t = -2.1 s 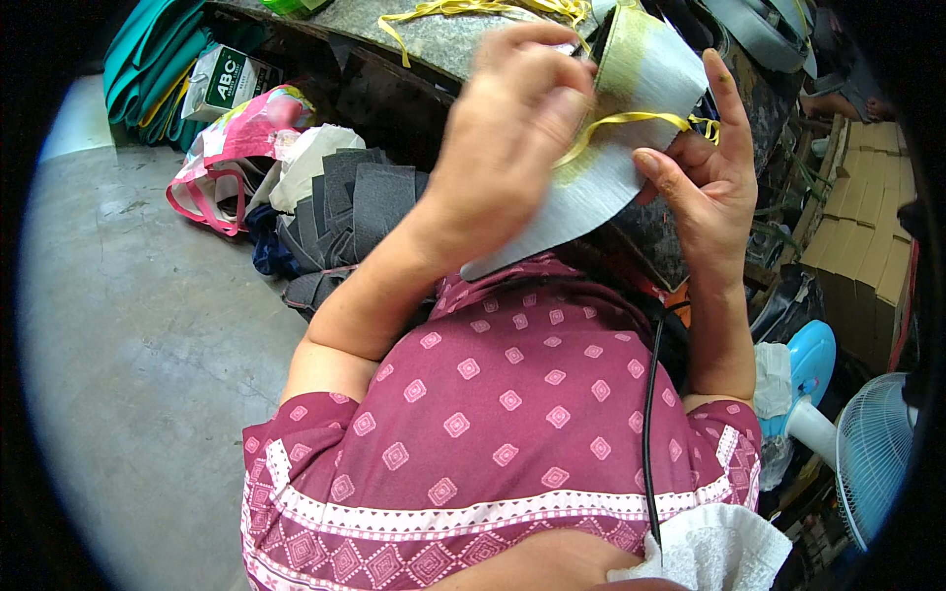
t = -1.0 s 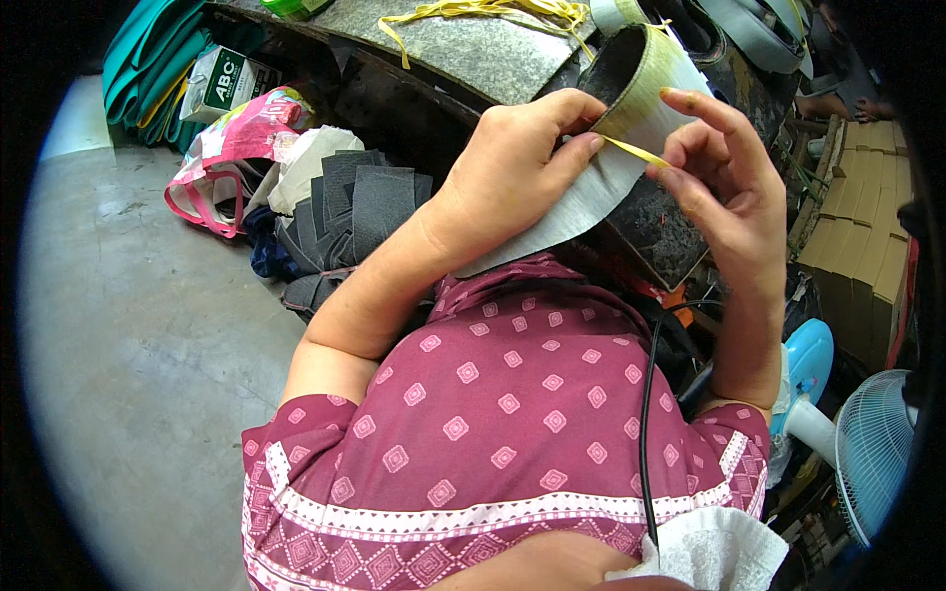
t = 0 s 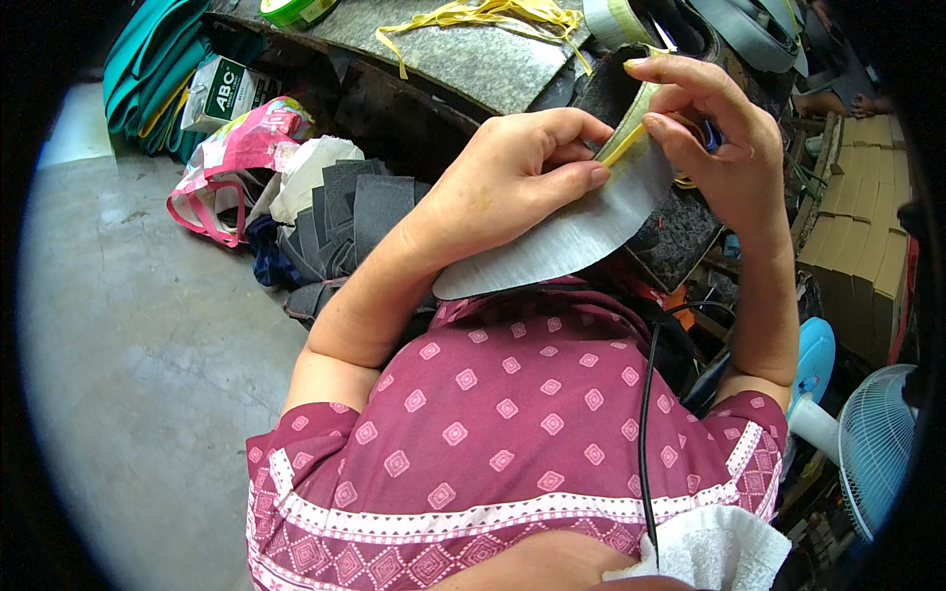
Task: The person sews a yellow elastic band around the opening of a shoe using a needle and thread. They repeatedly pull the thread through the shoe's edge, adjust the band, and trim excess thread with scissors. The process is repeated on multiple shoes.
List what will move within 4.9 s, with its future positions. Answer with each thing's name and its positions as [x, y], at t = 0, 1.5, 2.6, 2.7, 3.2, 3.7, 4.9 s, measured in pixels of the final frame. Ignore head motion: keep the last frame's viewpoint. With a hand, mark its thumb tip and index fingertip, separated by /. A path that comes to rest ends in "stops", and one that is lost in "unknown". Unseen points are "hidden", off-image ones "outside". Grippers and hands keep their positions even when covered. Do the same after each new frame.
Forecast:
grey shoe upper: [613, 192] [610, 212] [611, 207] [610, 207] [613, 213] [617, 212] [603, 209]
yellow elastic band: [627, 142] [630, 166] [618, 163] [617, 163] [617, 175] [623, 168] [628, 200]
left hand: [605, 178]/[610, 146] [590, 193]/[600, 150] [588, 196]/[600, 156] [587, 196]/[601, 154] [593, 197]/[609, 153] [592, 203]/[610, 157] [585, 194]/[596, 128]
right hand: [653, 119]/[632, 67] [656, 163]/[640, 122] [639, 140]/[619, 88] [637, 135]/[621, 83] [633, 158]/[631, 100] [638, 130]/[643, 90] [647, 148]/[658, 99]

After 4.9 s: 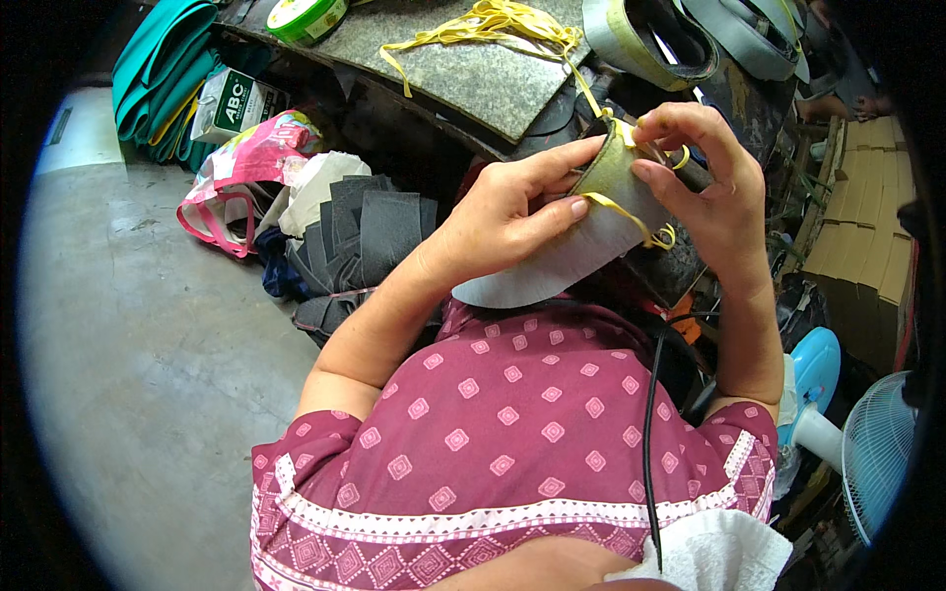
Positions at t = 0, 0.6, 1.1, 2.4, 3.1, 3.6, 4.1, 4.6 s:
grey shoe upper: [599, 222] [614, 217] [612, 217] [605, 210] [605, 220] [613, 212] [597, 208] [600, 177]
yellow elastic band: [624, 213] [632, 218] [633, 206] [634, 192] [619, 165] [625, 164] [624, 178] [629, 173]
left hand: [581, 207]/[592, 142] [596, 210]/[608, 137] [603, 206]/[605, 130] [602, 184]/[598, 118] [608, 181]/[609, 128] [605, 188]/[609, 135] [590, 172]/[593, 137] [580, 133]/[588, 107]
right hand: [640, 161]/[650, 112] [660, 139]/[664, 84] [648, 150]/[649, 100] [649, 185]/[679, 82] [641, 154]/[623, 98] [647, 159]/[621, 94] [640, 157]/[644, 125] [714, 146]/[717, 101]

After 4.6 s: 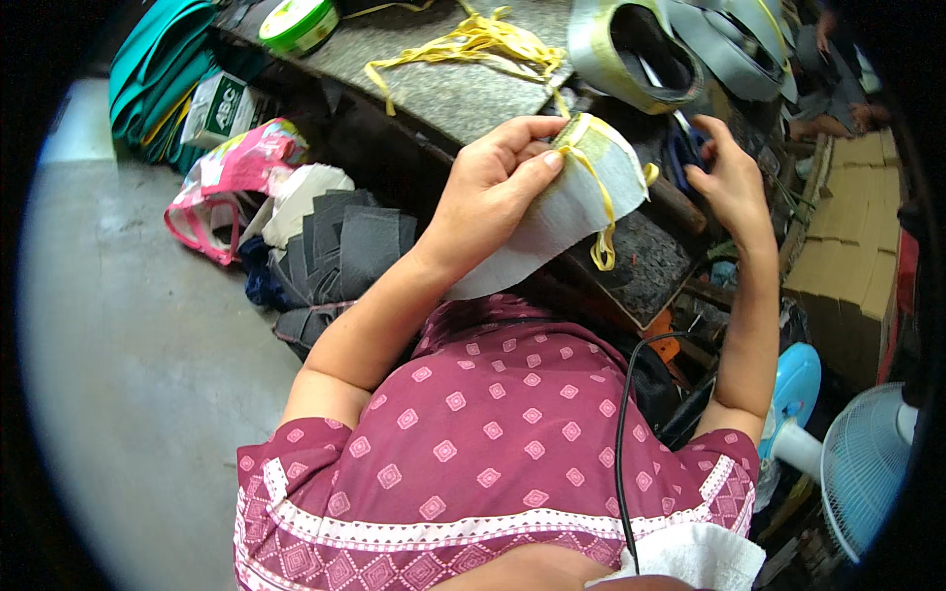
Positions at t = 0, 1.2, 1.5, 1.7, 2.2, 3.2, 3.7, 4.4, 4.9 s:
grey shoe upper: [573, 199] [561, 204] [562, 218] [560, 215] [558, 206] outside [752, 23] [731, 46] [731, 46]
grey shoe upper: [633, 52] [633, 52] [633, 52] [633, 52] [633, 52] [633, 52] [633, 52] [633, 6] [602, 15]
yellow elastic band: [603, 195] [601, 201] [597, 216] [595, 216] [568, 219] [624, 201] [624, 210] [620, 221] [704, 239]
blue-handled scissors: [684, 145] [659, 242] [650, 241] [648, 244] [712, 156] stops
left hand: [555, 155]/[566, 128] [580, 164]/[576, 135] [600, 183]/[584, 139] [593, 179]/[580, 141] [565, 192]/[554, 143] outside [753, 75]/[781, 87] [654, 107]/[661, 91] [573, 58]/[604, 31]
right hand: [693, 166]/[699, 121] [658, 301]/[685, 229] [659, 291]/[665, 239] [664, 275]/[668, 236] [722, 163]/[739, 140] [700, 218]/[726, 190] [696, 234]/[725, 206] [719, 220]/[744, 201] [855, 349]/[876, 339]

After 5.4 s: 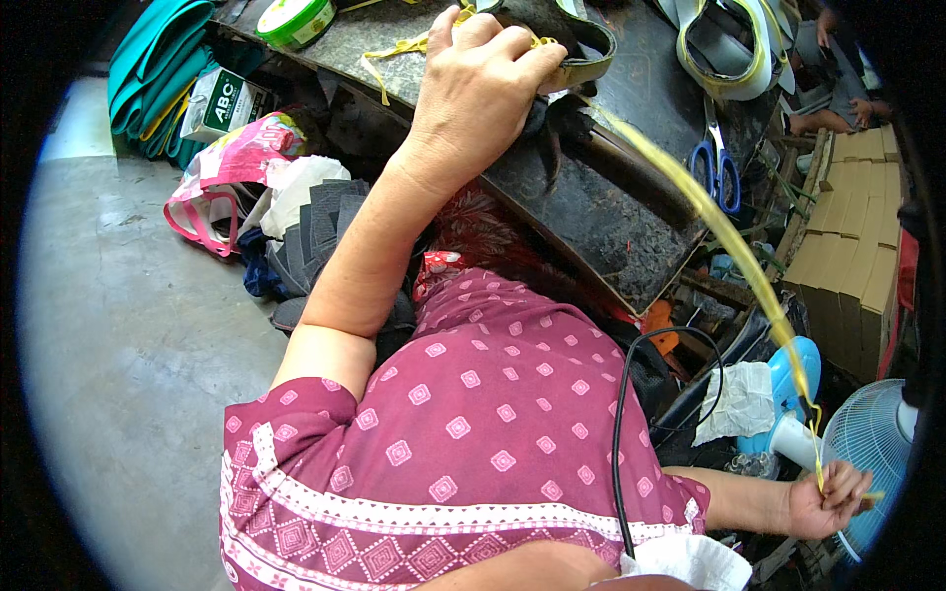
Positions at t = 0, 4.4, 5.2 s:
grey shoe upper: [569, 41] [437, 29] [417, 49]
yellow elastic band: [724, 229] [664, 201] [569, 203]
left hand: [540, 74]/[559, 49] [516, 109]/[512, 83] [513, 135]/[515, 112]
right hand: [854, 502]/[853, 498] [863, 201]/[886, 168] [554, 111]/[523, 27]

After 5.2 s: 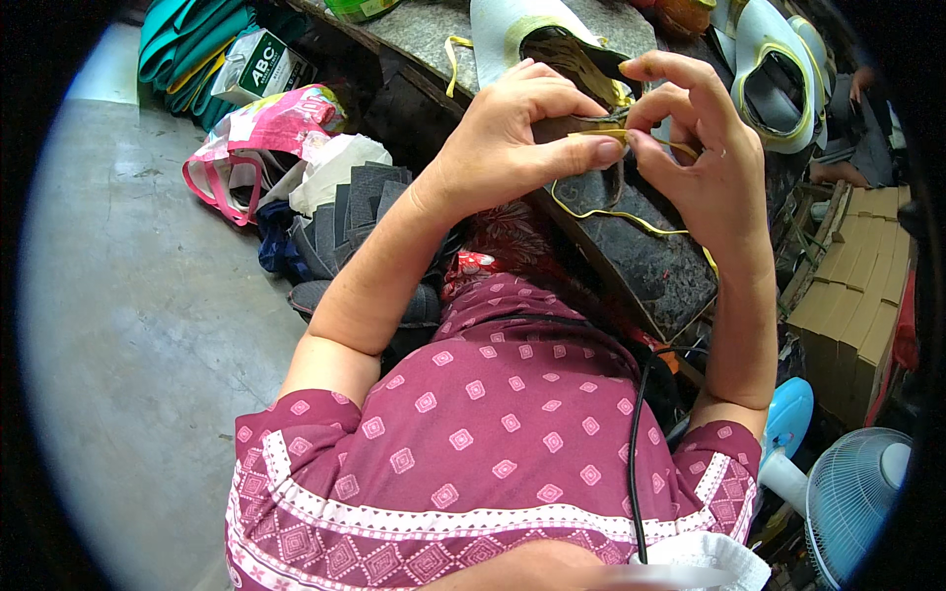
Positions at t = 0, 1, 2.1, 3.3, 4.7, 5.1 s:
grey shoe upper: [550, 52] [549, 76] [537, 88] [535, 107] [551, 124] [548, 128]
yellow elastic band: [636, 219] [618, 210] [625, 214] [620, 209] [652, 223] [583, 187]
left hand: [594, 149]/[593, 128] [567, 152]/[557, 144] [552, 172]/[568, 138] [551, 183]/[553, 134] [562, 216]/[580, 160] [573, 211]/[566, 180]
right hand: [635, 135]/[634, 58] [612, 137]/[608, 65] [612, 113]/[597, 50] [604, 165]/[582, 100] [608, 154]/[585, 88] [594, 189]/[578, 127]

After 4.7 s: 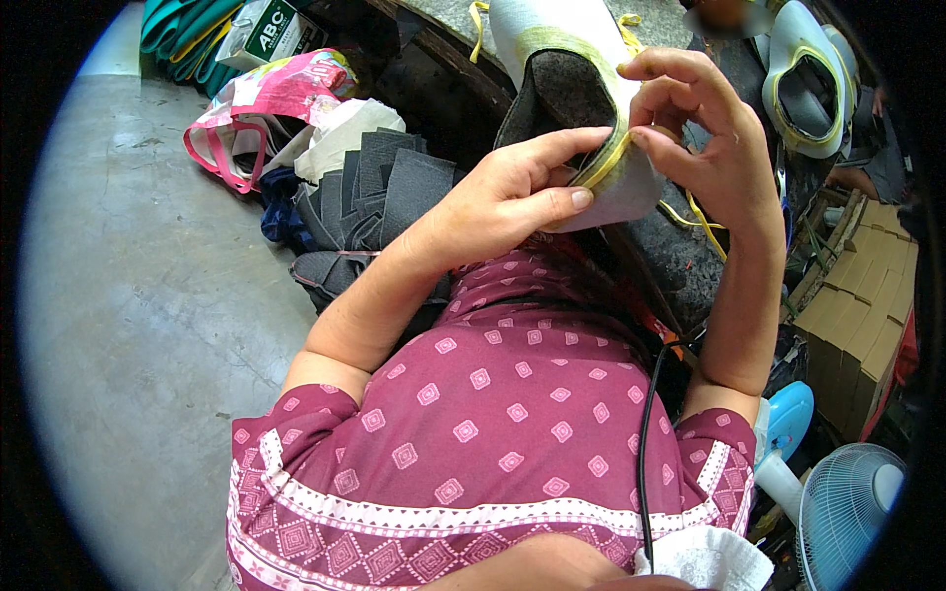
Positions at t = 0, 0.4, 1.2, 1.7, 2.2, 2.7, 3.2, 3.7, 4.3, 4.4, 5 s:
grey shoe upper: [584, 100] [579, 104] [586, 119] [581, 113] [585, 105] [583, 103] [583, 109] [586, 106] [605, 111] [601, 107] [624, 102]
yellow elastic band: [683, 214] [613, 169] [662, 208] [619, 181] [640, 174] [643, 173] [607, 163] [689, 217] [687, 209] [682, 212] [663, 183]
left hand: [591, 198]/[610, 141] [601, 194]/[594, 160] [588, 215]/[593, 165] [578, 186]/[573, 169] [578, 178]/[571, 163] [568, 158]/[569, 144] [586, 181]/[589, 162] [580, 175]/[582, 158] [591, 177]/[592, 160] [588, 180]/[588, 160] [607, 182]/[612, 157]
right hand: [641, 137]/[624, 66] [624, 172]/[614, 107] [628, 160]/[599, 102] [619, 211]/[623, 100] [660, 185]/[651, 102] [657, 168]/[678, 109] [624, 168]/[625, 100] [836, 219]/[864, 210] [655, 194]/[685, 131] [637, 182]/[660, 117] [647, 198]/[681, 118]

